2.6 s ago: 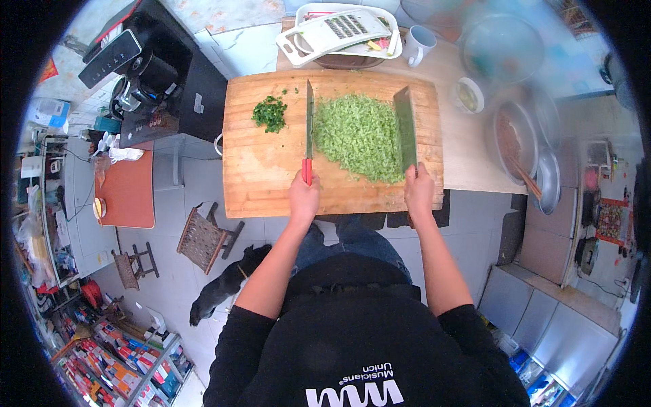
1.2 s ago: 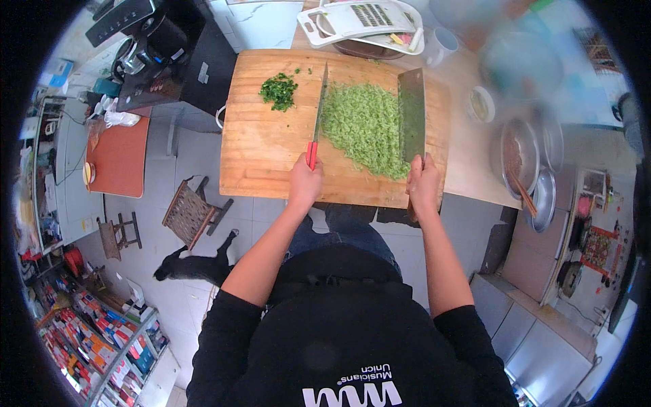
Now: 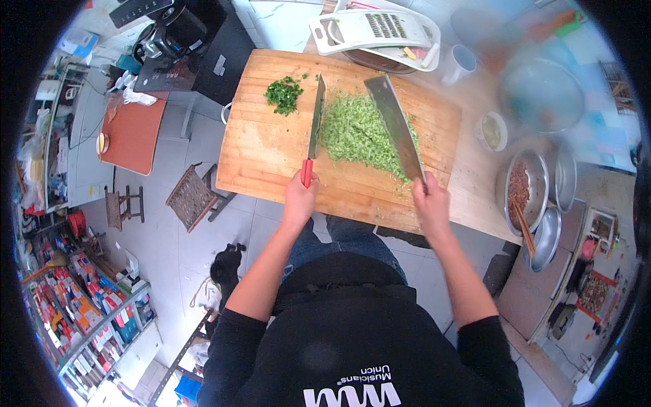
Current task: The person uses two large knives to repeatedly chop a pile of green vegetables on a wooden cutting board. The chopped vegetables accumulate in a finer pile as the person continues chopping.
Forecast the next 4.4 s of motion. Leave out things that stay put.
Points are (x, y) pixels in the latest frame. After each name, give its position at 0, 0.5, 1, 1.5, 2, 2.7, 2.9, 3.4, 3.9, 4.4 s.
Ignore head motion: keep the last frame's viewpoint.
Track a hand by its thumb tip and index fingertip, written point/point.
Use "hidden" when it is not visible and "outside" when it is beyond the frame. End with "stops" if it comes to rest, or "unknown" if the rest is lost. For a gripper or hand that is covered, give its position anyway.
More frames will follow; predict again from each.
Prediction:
wooden-handled cleaver: (399, 137) (389, 144) (391, 144) (397, 152) (403, 148) (415, 149) (428, 155) (419, 154) (390, 145) (395, 144)
right hand: (411, 180)/(412, 177) (386, 175)/(387, 181) (389, 173)/(390, 179) (397, 180)/(398, 187) (402, 175)/(405, 180) (410, 179)/(411, 184) (425, 185)/(424, 190) (409, 181)/(404, 191) (394, 177)/(394, 185) (399, 173)/(399, 180)

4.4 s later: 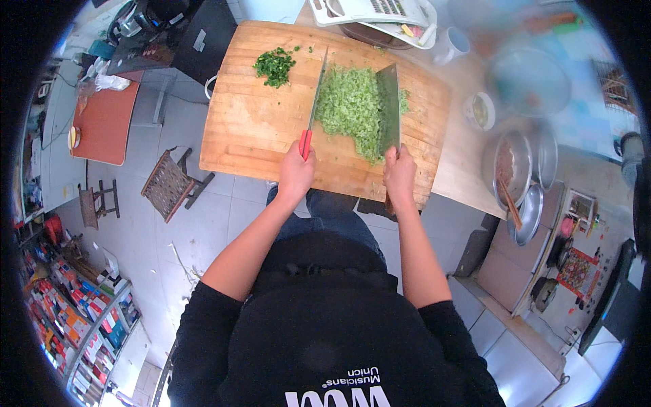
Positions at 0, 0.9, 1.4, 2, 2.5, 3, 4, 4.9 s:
wooden-handled cleaver: (390, 118) (407, 125) (376, 124) (365, 116) (366, 110) (340, 111) (362, 107) (390, 114)
left hand: (310, 150)/(308, 149) (307, 150)/(306, 152) (308, 151)/(307, 153) (312, 148)/(309, 150) (310, 158)/(304, 165) stops
right hand: (394, 147)/(393, 155) (408, 156)/(406, 164) (386, 154)/(387, 159) (367, 147)/(370, 153) (378, 142)/(365, 165) (353, 129)/(350, 157) (372, 124)/(370, 150) (402, 135)/(387, 158)

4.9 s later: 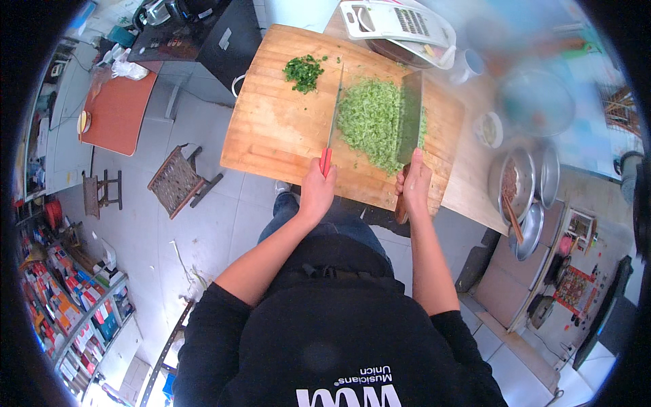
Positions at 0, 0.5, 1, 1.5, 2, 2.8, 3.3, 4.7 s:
red-handled cleaver: (334, 120) (334, 121) (334, 118) (332, 116) (332, 116) (332, 113) (328, 112) (312, 115)
wooden-handled cleaver: (409, 128) (417, 131) (424, 136) (383, 120) (382, 113) (399, 124) (404, 134) (426, 103)
left hand: (332, 165)/(325, 169) (333, 167)/(324, 167) (332, 166)/(324, 167) (333, 166)/(324, 166) (334, 165)/(325, 165) (328, 158)/(320, 163) (325, 157)/(319, 162) (318, 164)/(314, 167)
right hand: (419, 149)/(404, 169) (424, 150)/(410, 172) (432, 156)/(417, 176) (391, 143)/(375, 169) (389, 132)/(378, 157) (405, 148)/(392, 171) (414, 156)/(399, 179) (445, 132)/(447, 119)

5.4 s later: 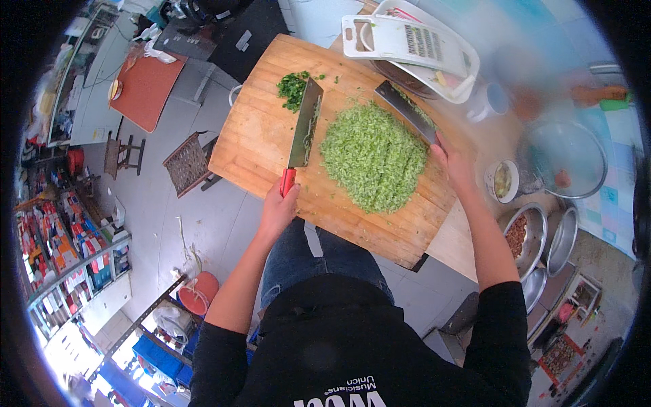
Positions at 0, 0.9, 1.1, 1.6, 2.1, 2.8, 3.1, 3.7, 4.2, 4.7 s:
red-handled cleaver: (303, 135) (301, 133) (300, 133) (302, 131) (300, 129) (298, 128) (301, 130) (313, 129) (332, 141) (331, 139)
wooden-handled cleaver: (412, 117) (419, 130) (395, 160) (399, 166) (343, 207) (385, 208) (390, 186) (351, 170) (351, 149) (363, 155)
left hand: (298, 186)/(295, 189) (296, 181)/(289, 188) (295, 181)/(288, 188) (292, 178)/(284, 184) (285, 174)/(277, 180) (283, 175)/(275, 183) (287, 178)/(279, 182) (298, 177)/(292, 176) (313, 188)/(307, 187) (312, 186)/(309, 184)
right hand: (431, 147)/(437, 131) (441, 159)/(443, 145) (423, 191)/(424, 173) (423, 202)/(426, 185) (375, 221)/(389, 238) (415, 220)/(418, 226) (418, 218)/(410, 218) (351, 205)/(334, 219) (346, 176)/(330, 195) (354, 181)/(340, 198)

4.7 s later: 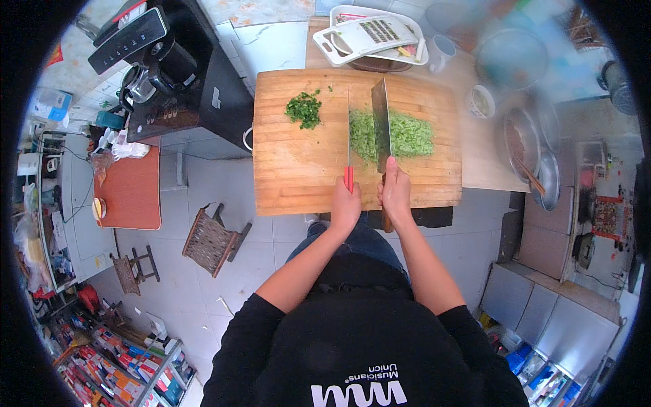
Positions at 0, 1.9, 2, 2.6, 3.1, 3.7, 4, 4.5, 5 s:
wooden-handled cleaver: (382, 135) (393, 136) (395, 134) (406, 131) (412, 133) (414, 138) (419, 138) (422, 141) (429, 136)
right hand: (388, 158)/(382, 179) (403, 152)/(396, 172) (403, 152)/(397, 171) (411, 153)/(400, 174) (418, 155)/(407, 176) (424, 153)/(413, 174) (429, 155)/(417, 175) (432, 158)/(423, 179) (436, 159)/(421, 178)

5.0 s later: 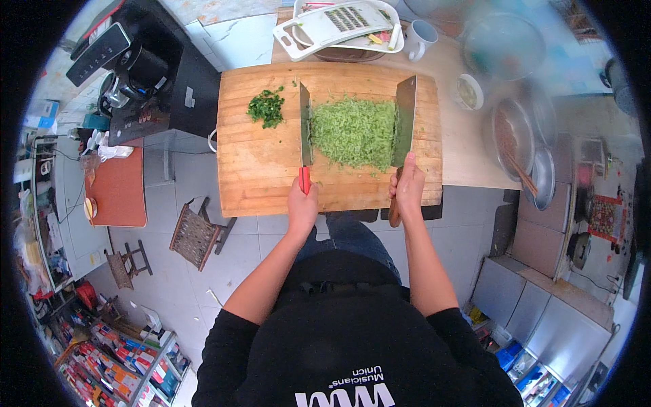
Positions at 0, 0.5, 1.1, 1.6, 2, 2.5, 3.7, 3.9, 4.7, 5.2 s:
wooden-handled cleaver: (404, 130) (387, 134) (383, 128) (395, 129) (407, 123) (379, 126) (374, 130) (385, 124) (355, 128) (363, 130)
right hand: (411, 155)/(394, 176) (398, 153)/(387, 179) (390, 152)/(381, 174) (402, 153)/(389, 176) (412, 145)/(405, 160) (389, 144)/(380, 171) (383, 150)/(377, 173) (393, 149)/(383, 173) (367, 148)/(363, 173) (376, 149)/(371, 176)

